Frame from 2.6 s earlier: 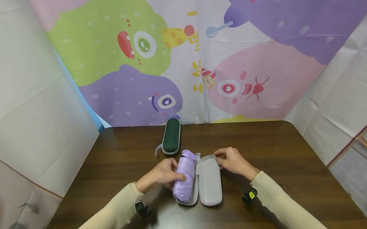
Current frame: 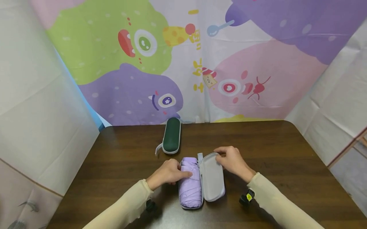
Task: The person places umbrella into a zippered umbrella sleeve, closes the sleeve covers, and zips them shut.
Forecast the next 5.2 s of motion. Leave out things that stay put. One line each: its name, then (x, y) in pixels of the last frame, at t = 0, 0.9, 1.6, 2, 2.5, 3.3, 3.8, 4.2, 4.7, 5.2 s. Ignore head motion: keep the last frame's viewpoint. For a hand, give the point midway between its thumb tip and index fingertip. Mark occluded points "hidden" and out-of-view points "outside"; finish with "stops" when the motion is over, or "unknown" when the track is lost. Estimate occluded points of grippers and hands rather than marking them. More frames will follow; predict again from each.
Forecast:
lilac zippered umbrella case: (205, 180) (206, 181) (206, 181) (207, 181) (207, 180) (201, 180) (199, 181) stops
right hand: (212, 152) (213, 157) (213, 158) (213, 157) (211, 164) (205, 166) (203, 170) (201, 171) (199, 172) (198, 171)

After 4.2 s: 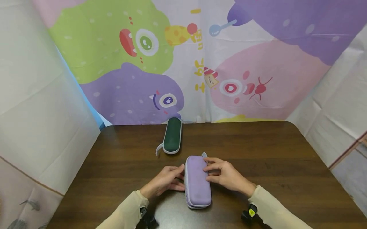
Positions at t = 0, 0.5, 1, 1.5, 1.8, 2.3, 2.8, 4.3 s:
left hand: (184, 167) (186, 172) (185, 168) (191, 169) (195, 178) (195, 181) stops
right hand: (202, 172) (200, 172) (198, 172) (198, 172) (198, 171) (205, 166) (204, 169) (209, 179)

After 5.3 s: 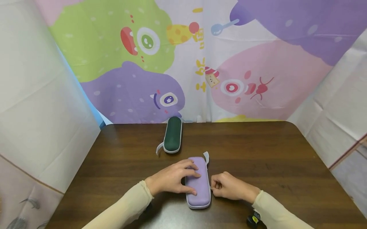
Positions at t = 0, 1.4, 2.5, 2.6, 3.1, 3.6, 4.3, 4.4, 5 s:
right hand: (212, 186) (214, 181) (207, 170) (207, 170) (210, 169) (214, 168) (215, 168) (216, 169) (220, 172)

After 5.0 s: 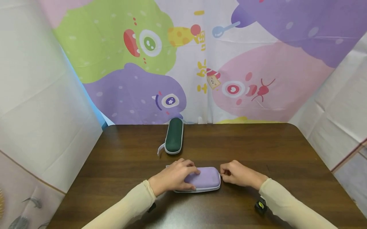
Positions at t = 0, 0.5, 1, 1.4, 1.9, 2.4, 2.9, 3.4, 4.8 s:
lilac zippered umbrella case: (198, 179) (198, 179) (198, 180) (198, 179) (199, 181) (201, 184) (208, 187) stops
left hand: (195, 178) (195, 178) (195, 177) (195, 177) (196, 176) (195, 178) (198, 186) (206, 189) (210, 193)
right hand: (221, 173) (222, 178) (222, 181) (222, 186) (220, 175) (217, 167) (209, 160) stops

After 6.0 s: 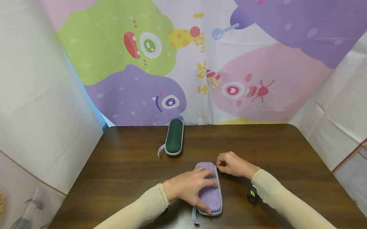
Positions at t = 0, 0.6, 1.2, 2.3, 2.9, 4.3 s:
right hand: (214, 165) (217, 168) (218, 172) (220, 179) (221, 183) (224, 193)

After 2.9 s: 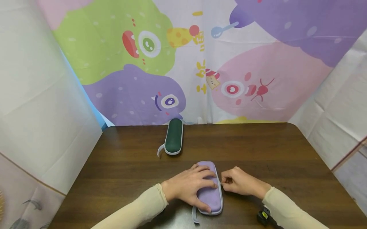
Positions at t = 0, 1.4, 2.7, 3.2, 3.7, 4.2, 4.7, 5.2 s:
lilac zippered umbrella case: (209, 188) (209, 187) (207, 186) (204, 186) (204, 186) (203, 185) (202, 183) (201, 182)
left hand: (210, 194) (209, 194) (206, 187) (202, 187) (202, 187) (201, 184) (201, 182) (201, 180)
right hand: (221, 182) (224, 192) (219, 182) (214, 179) (215, 180) (218, 180) stops

